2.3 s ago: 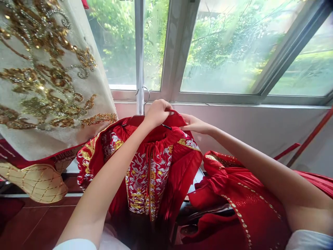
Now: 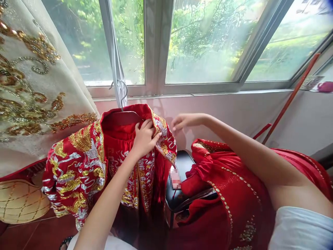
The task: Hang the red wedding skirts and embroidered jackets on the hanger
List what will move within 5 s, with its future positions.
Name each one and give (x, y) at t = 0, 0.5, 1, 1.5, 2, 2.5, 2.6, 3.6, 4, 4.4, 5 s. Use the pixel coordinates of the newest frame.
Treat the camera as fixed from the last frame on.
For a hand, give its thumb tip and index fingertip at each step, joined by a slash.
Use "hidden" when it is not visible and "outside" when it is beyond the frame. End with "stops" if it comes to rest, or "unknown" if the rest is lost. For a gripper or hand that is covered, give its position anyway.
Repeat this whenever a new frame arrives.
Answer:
red jacket with gold and silver embroidery: (96, 163) (93, 160) (93, 160) (95, 160) (98, 161) (97, 157) (100, 157) (157, 151) (150, 159) stops
left hand: (161, 134)/(159, 133) (161, 143)/(158, 146) (164, 149)/(163, 141) (165, 146)/(160, 144) (165, 141)/(163, 131) (166, 146)/(157, 125) (166, 147)/(158, 124) (162, 127)/(164, 123) (154, 124)/(154, 126) (154, 124)/(155, 126) (161, 128)/(163, 120)
right hand: (172, 138)/(170, 137) (158, 140)/(152, 133) unknown

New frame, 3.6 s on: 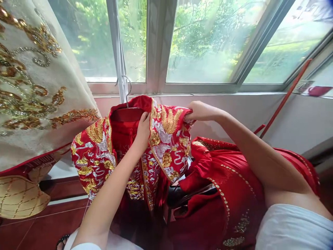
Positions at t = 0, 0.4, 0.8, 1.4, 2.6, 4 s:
red jacket with gold and silver embroidery: (159, 149) (151, 156) (150, 155) (152, 154) (144, 162) (131, 162)
left hand: (164, 125)/(166, 121) (156, 121)/(156, 124) (156, 122)/(156, 124) (163, 126)/(165, 118) unknown
right hand: (182, 121)/(185, 120) (179, 129)/(176, 127) (173, 133)/(169, 128) (187, 132)/(188, 129) (167, 128)/(158, 109) (147, 128)/(145, 114)

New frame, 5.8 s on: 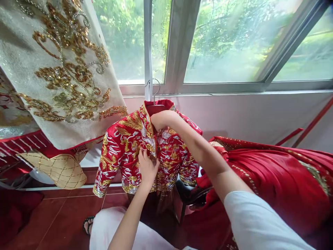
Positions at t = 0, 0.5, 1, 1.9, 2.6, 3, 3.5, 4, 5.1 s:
red jacket with gold and silver embroidery: (151, 146) (153, 152) (151, 151) (154, 138) stops
left hand: (156, 159)/(146, 150) (144, 172)/(139, 166) (141, 184)/(142, 184) (157, 198)/(154, 192) (158, 195)/(155, 195) (158, 194)/(155, 194) (157, 194)/(154, 188) (158, 194)/(154, 188) (160, 197)/(156, 189)
right hand: (160, 134)/(159, 136) (161, 144)/(156, 137) (163, 188)/(162, 188) (167, 202)/(166, 193) (162, 200)/(162, 190) (162, 199)/(163, 190) (161, 198)/(164, 191) (161, 199)/(164, 190) (161, 192)/(164, 189)

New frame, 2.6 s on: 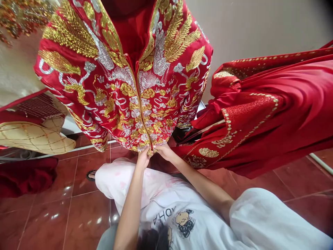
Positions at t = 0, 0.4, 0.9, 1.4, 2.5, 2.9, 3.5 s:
right hand: (154, 147)/(154, 139) (154, 146)/(155, 139) (153, 145)/(156, 139) (154, 146)/(156, 139) (153, 141)/(156, 138) (157, 144)/(160, 154) (154, 148)/(157, 150)

